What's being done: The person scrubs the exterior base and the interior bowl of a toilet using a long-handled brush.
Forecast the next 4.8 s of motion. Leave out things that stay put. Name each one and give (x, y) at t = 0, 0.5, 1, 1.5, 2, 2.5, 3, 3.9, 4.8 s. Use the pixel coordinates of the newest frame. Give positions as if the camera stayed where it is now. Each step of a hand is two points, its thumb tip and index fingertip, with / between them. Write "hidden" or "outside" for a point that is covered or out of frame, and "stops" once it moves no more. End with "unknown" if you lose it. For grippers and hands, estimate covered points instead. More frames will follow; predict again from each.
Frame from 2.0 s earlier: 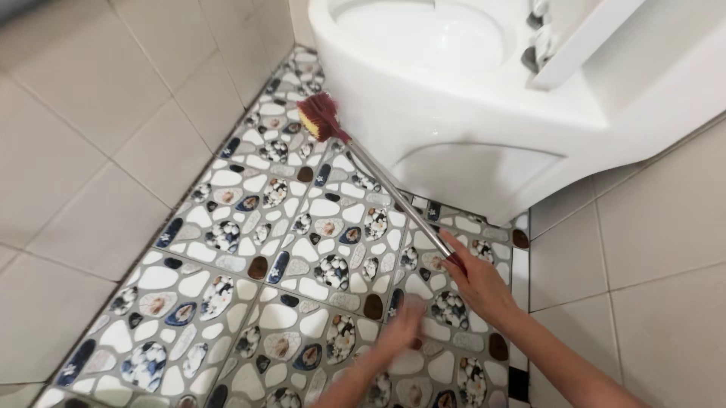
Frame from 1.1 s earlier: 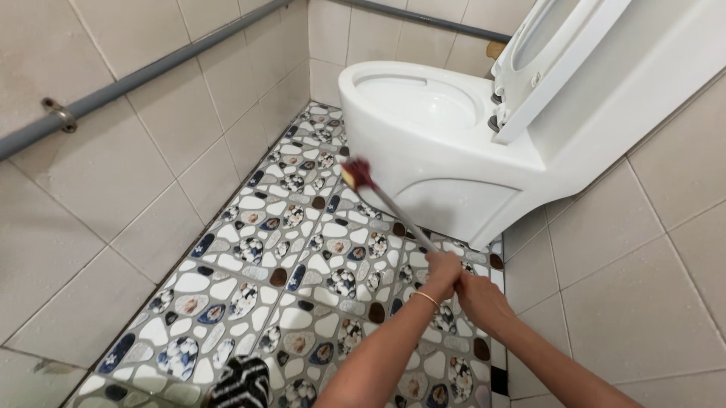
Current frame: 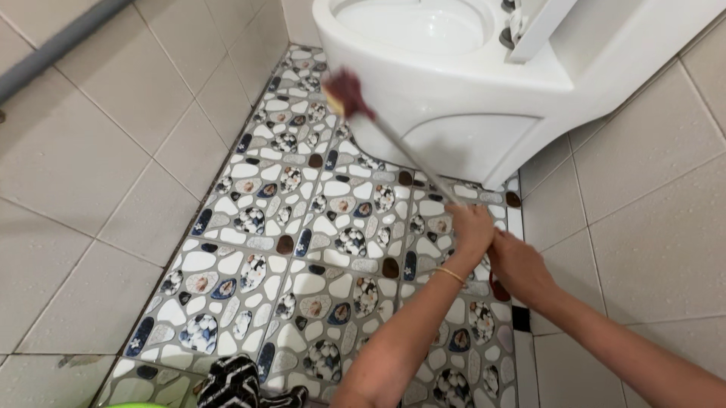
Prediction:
long-handled maroon toilet brush: (417, 170) (430, 194) (434, 186) (426, 160) (427, 177) (455, 219) (445, 173) (421, 176) (425, 182)
left hand: (476, 213)/(457, 212) (481, 220)/(463, 224) (477, 205)/(461, 210) (486, 203)/(462, 200) (486, 209)/(464, 208) (498, 236)/(475, 233) (506, 234)/(480, 227) (465, 197)/(450, 200) (473, 207)/(450, 209)
right hand: (488, 247)/(490, 245) (489, 255)/(491, 254) (491, 236)/(491, 236) (499, 243)/(496, 235) (493, 243)/(494, 239) (509, 275)/(508, 275) (516, 269)/(517, 263) (473, 227)/(466, 222) (477, 237)/(476, 233)

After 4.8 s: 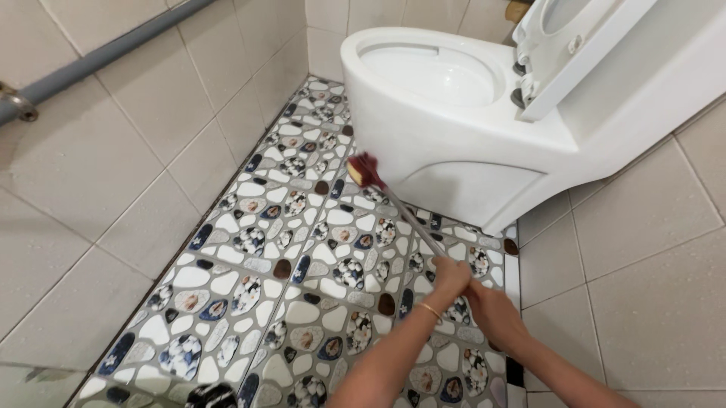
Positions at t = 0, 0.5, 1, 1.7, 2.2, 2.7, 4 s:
long-handled maroon toilet brush: (420, 230) (451, 213) (459, 235) (409, 258) (383, 248) (403, 221) (401, 192)
left hand: (463, 258)/(441, 258) (509, 272)/(479, 267) (526, 278)/(505, 278) (395, 274)/(381, 283) (411, 276)/(419, 300) (443, 255)/(442, 259) (443, 228)/(444, 234)
right hand: (469, 289)/(468, 285) (524, 310)/(522, 298) (537, 321)/(535, 314) (435, 304)/(434, 308) (409, 303)/(403, 290) (449, 294)/(448, 287) (451, 266)/(450, 259)

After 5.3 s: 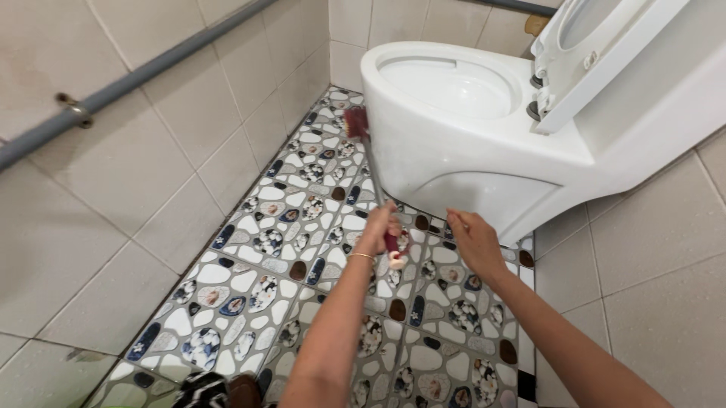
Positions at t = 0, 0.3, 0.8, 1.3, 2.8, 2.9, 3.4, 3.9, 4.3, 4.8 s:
long-handled maroon toilet brush: (377, 185) (367, 203) (363, 203) (382, 246) (410, 244) (412, 246) (463, 234) (492, 226) (487, 225) (501, 246)
left hand: (394, 207)/(395, 214) (367, 219)/(373, 236) (361, 224)/(368, 243) (383, 249)/(390, 271) (438, 288)/(436, 298) (442, 291)/(439, 302) (403, 348)/(401, 324) (325, 286)/(323, 281) (327, 273)/(328, 272) (322, 269)/(323, 269)
right hand: (450, 218)/(450, 208) (470, 232)/(469, 230) (467, 244)/(467, 242) (472, 240)/(471, 237) (424, 241)/(416, 258) (418, 243)/(423, 250) (464, 247)/(474, 250) (486, 230)/(502, 234) (483, 233)/(502, 236) (478, 241)/(498, 244)

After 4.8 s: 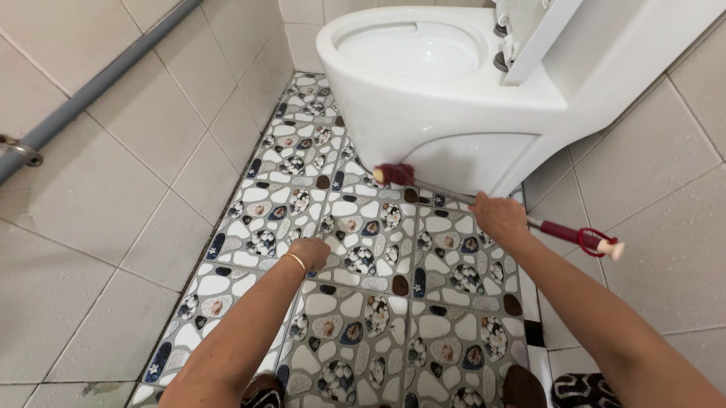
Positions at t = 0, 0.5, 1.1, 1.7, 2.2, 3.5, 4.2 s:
long-handled maroon toilet brush: (490, 207) (456, 167) (479, 196) (467, 167) (440, 189) (422, 287) (473, 293)
left hand: (316, 259)/(318, 258) (311, 212)/(321, 190) (279, 192)/(284, 159) (278, 193)/(291, 153) (276, 199)/(279, 173) (284, 254)/(289, 244) (300, 258)/(309, 232)
right hand: (466, 206)/(487, 206) (456, 176)/(474, 176) (461, 197)/(482, 198) (466, 176)/(488, 180) (423, 189)/(442, 193) (411, 317)/(415, 321) (451, 315)/(449, 331)

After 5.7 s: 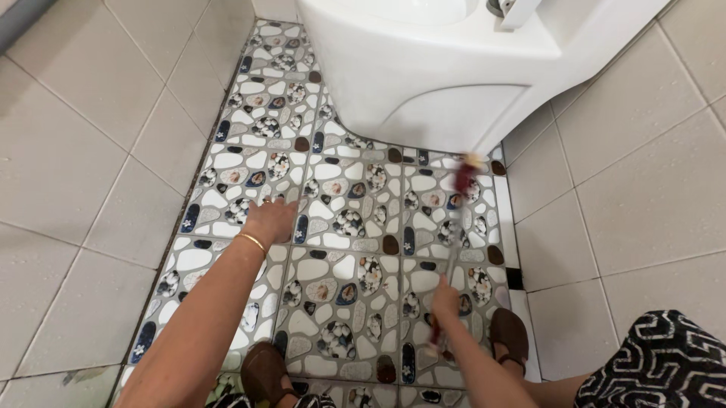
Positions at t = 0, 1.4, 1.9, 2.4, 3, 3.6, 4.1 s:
long-handled maroon toilet brush: (454, 252) (393, 255) (342, 239) (344, 181) (410, 253) (466, 250) (408, 244)
left hand: (281, 223)/(293, 200) (286, 216)/(298, 197) (288, 213)/(295, 198) (247, 230)/(254, 213) (275, 224)/(286, 202) (270, 233)/(283, 209) (296, 249)/(303, 227)
right hand: (437, 283)/(439, 282) (422, 295)/(421, 288) (371, 272)/(375, 260) (341, 213)/(349, 215) (423, 277)/(431, 294) (440, 283)/(444, 287) (402, 275)/(406, 291)

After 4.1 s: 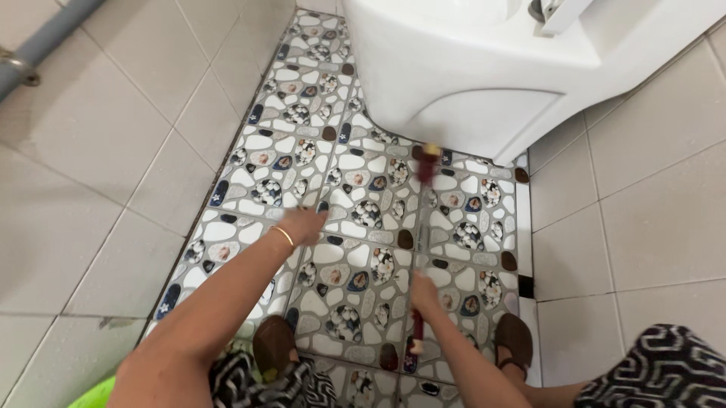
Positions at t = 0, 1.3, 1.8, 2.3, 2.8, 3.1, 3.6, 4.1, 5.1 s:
long-handled maroon toilet brush: (422, 244) (424, 161) (434, 149) (439, 164) (433, 155) (439, 169) (431, 162) (439, 189) (400, 203)
left hand: (314, 235)/(323, 215) (452, 197)/(440, 198) (456, 165)/(463, 183) (464, 177)/(473, 193) (460, 177)/(467, 191) (465, 184)/(470, 195) (458, 184)/(463, 199) (459, 194)/(463, 209) (411, 194)/(423, 198)
right hand: (413, 274)/(415, 289) (471, 231)/(459, 241) (472, 203)/(483, 225) (485, 199)/(488, 229) (488, 199)/(485, 227) (486, 206)/(487, 232) (483, 207)/(483, 233) (475, 216)/(469, 240) (429, 239)/(436, 226)

